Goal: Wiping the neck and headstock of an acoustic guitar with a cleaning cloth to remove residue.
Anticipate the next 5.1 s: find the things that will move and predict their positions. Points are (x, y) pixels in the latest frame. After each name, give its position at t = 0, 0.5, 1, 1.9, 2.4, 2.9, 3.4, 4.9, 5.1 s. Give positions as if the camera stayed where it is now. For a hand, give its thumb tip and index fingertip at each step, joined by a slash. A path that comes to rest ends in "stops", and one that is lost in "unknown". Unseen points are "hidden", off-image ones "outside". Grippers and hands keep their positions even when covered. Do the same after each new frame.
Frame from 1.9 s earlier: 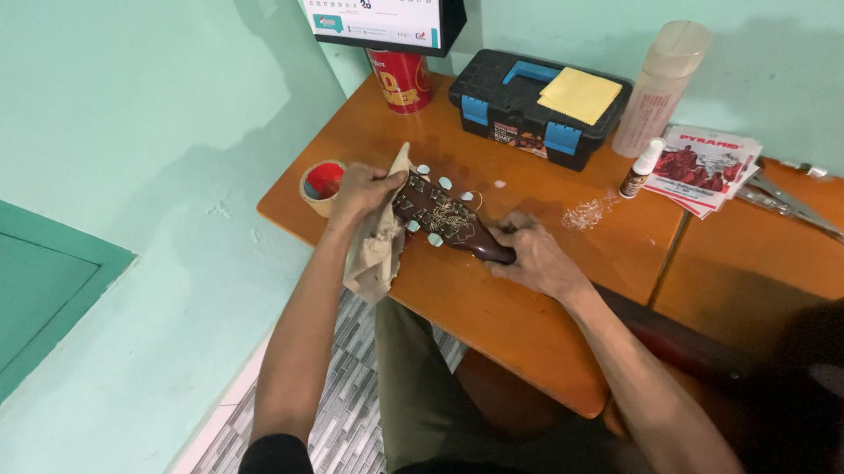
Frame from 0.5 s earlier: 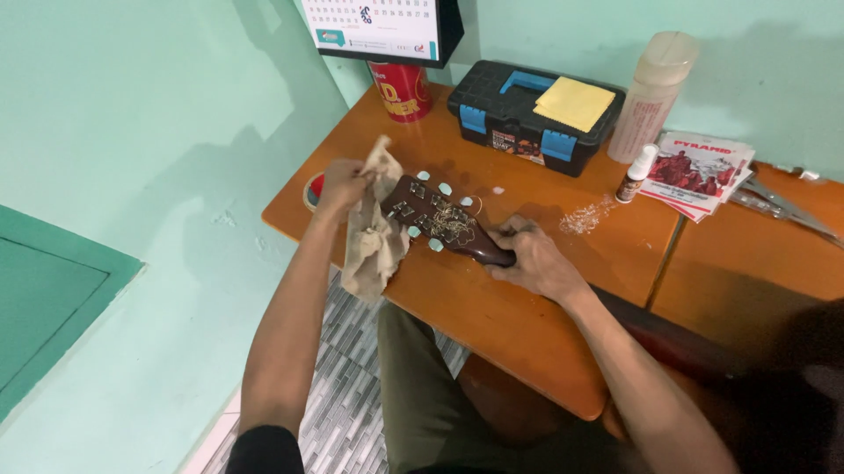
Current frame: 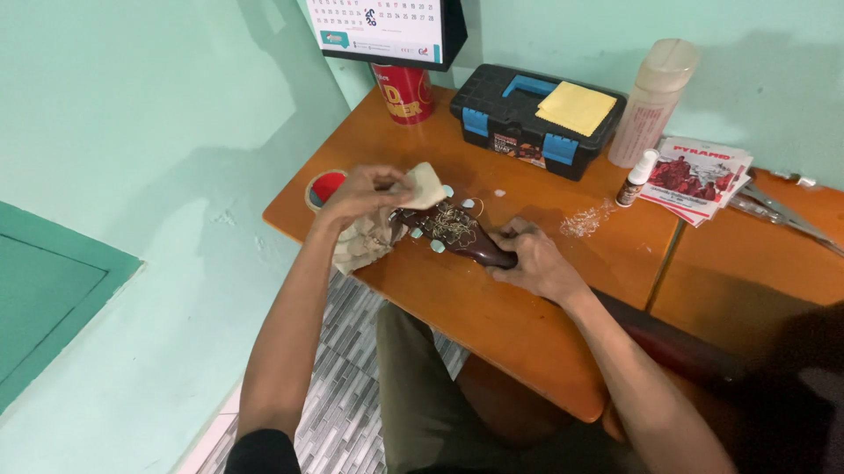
beige cleaning cloth: (376, 229) (379, 228) (374, 222) (378, 226) (374, 222) (377, 228) (372, 227) (366, 215) (365, 211)
left hand: (415, 198)/(412, 179) (437, 210)/(414, 170) (402, 176)/(409, 175) (431, 212)/(418, 172) (397, 170)/(404, 175) (427, 209)/(410, 188) (407, 204)/(402, 187) (391, 190)/(387, 175) (395, 177)/(389, 164)

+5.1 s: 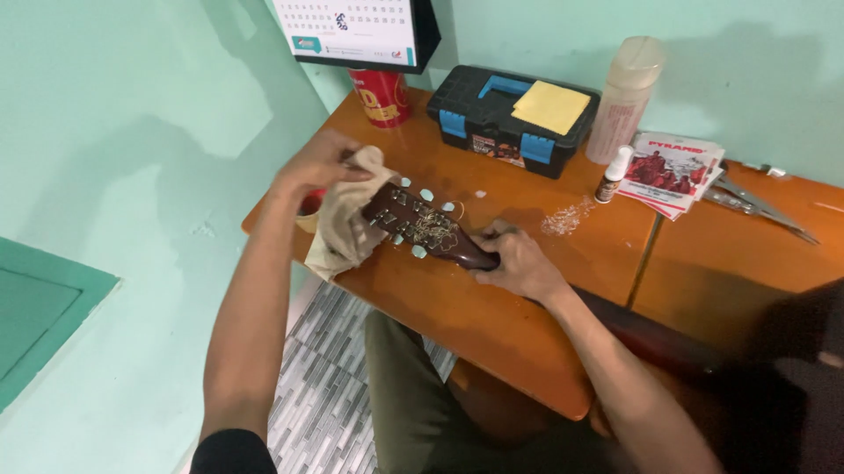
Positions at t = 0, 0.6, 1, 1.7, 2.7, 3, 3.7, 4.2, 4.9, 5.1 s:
beige cleaning cloth: (343, 217) (386, 233) (383, 236) (355, 233) (364, 233) (355, 234) (371, 231) (357, 235) (366, 236) (360, 238)
left hand: (372, 181)/(366, 168) (416, 210)/(412, 178) (415, 220)/(398, 172) (376, 206)/(396, 190) (411, 207)/(396, 168) (380, 199)/(394, 169) (409, 223)/(393, 184) (377, 196)/(390, 170) (408, 211)/(396, 173) (383, 190)/(394, 167)

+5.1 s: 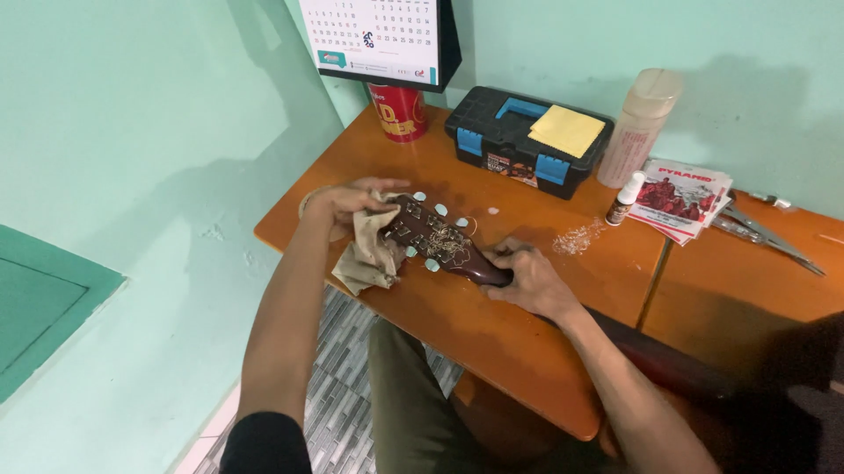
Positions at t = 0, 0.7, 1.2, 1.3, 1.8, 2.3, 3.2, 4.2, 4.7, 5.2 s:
beige cleaning cloth: (368, 249) (366, 249) (403, 271) (401, 275) (381, 285) (398, 274) (396, 280) (393, 271) (386, 275) (393, 273)
left hand: (395, 203)/(405, 181) (383, 199)/(357, 216) (411, 202)/(404, 219) (407, 231)/(405, 221) (372, 250)/(389, 247) (425, 230)/(378, 183) (418, 229)/(379, 200) (411, 230)/(406, 203) (409, 245)/(392, 223) (416, 234)/(398, 218)

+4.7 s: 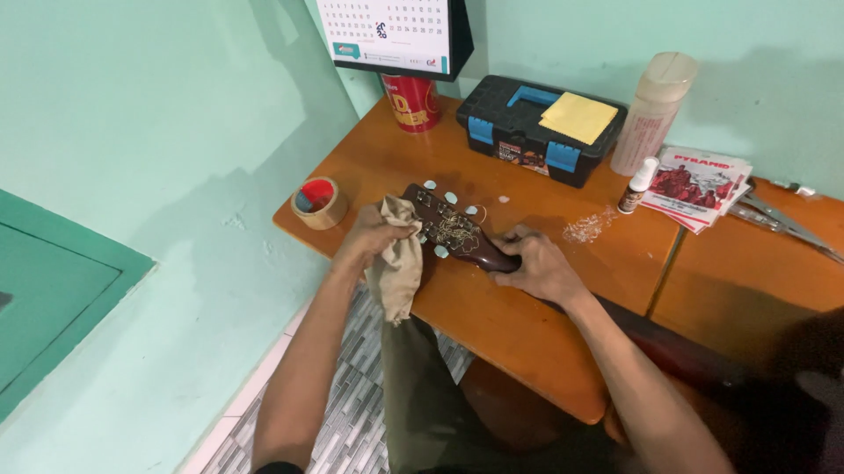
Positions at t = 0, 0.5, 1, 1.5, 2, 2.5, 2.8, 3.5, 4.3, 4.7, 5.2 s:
beige cleaning cloth: (398, 261) (406, 260) (411, 265) (394, 264) (422, 267) (424, 270) (413, 266) (408, 261) (419, 258) (425, 256) (426, 261)
left hand: (421, 231)/(405, 210) (428, 221)/(411, 206) (440, 209)/(406, 201) (419, 221)/(375, 199) (447, 234)/(387, 167) (461, 224)/(395, 182) (425, 232)/(374, 190) (426, 229)/(408, 191) (451, 238)/(418, 177) (454, 228)/(421, 176) (458, 221)/(411, 176)

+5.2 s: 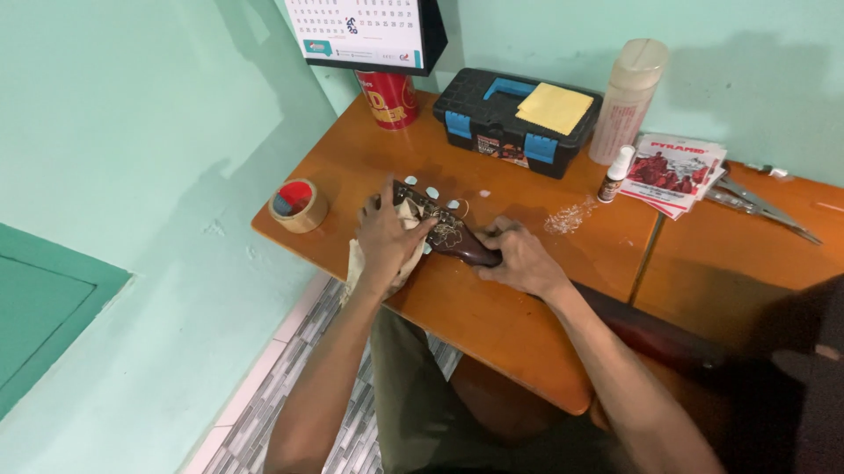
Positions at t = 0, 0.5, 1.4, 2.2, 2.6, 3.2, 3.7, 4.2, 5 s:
beige cleaning cloth: (407, 259) (396, 259) (410, 257) (413, 257) (421, 247) (435, 254) (518, 205) (506, 219) (535, 237)
dark brown acoustic guitar: (632, 329) (634, 330) (632, 332) (631, 331) (632, 333) (634, 344) (634, 344) (622, 332) (569, 310)
left hand: (437, 218)/(388, 174) (417, 225)/(392, 197) (428, 235)/(426, 225) (426, 235)/(425, 227) (432, 226)/(432, 221) (458, 216)/(438, 217) (375, 178)/(368, 166) (379, 200)/(378, 190) (380, 200)/(380, 191)
right hand: (478, 274)/(473, 242) (479, 273)/(473, 245) (477, 277)/(471, 245) (478, 278)/(472, 246) (478, 276)/(472, 246) (450, 281)/(456, 208) (525, 206)/(528, 186) (515, 222)/(527, 181) (518, 222)/(514, 213)

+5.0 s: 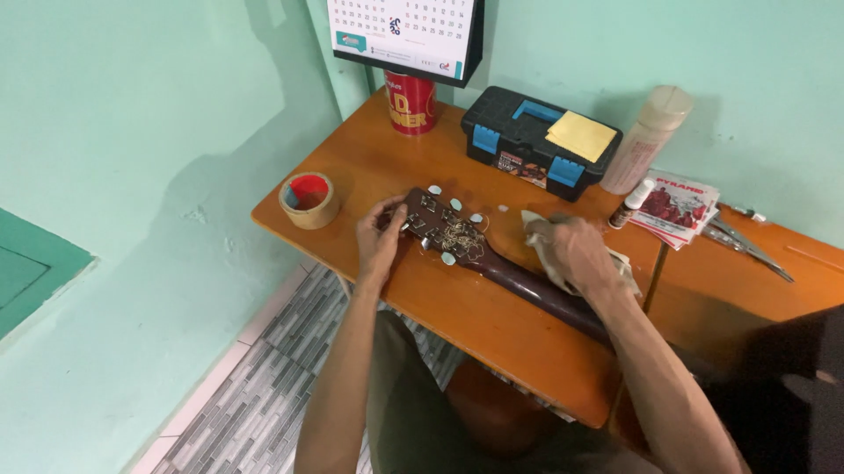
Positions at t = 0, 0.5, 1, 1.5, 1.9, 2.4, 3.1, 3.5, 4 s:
beige cleaning cloth: (554, 255) (572, 254) (573, 250) (577, 246) (576, 244) (570, 245) (568, 245) (562, 237) (558, 236)
dark brown acoustic guitar: (604, 329) (635, 339) (642, 340) (647, 341) (658, 345) (653, 344) (648, 342) (642, 341) (649, 347)
right hand: (539, 240)/(534, 230) (480, 259)/(483, 248) (484, 249)/(482, 240) (490, 238)/(486, 232) (493, 256)/(479, 258) (491, 264)/(480, 267) (490, 257)/(482, 262) (479, 242)/(478, 236) (503, 253)/(481, 260)

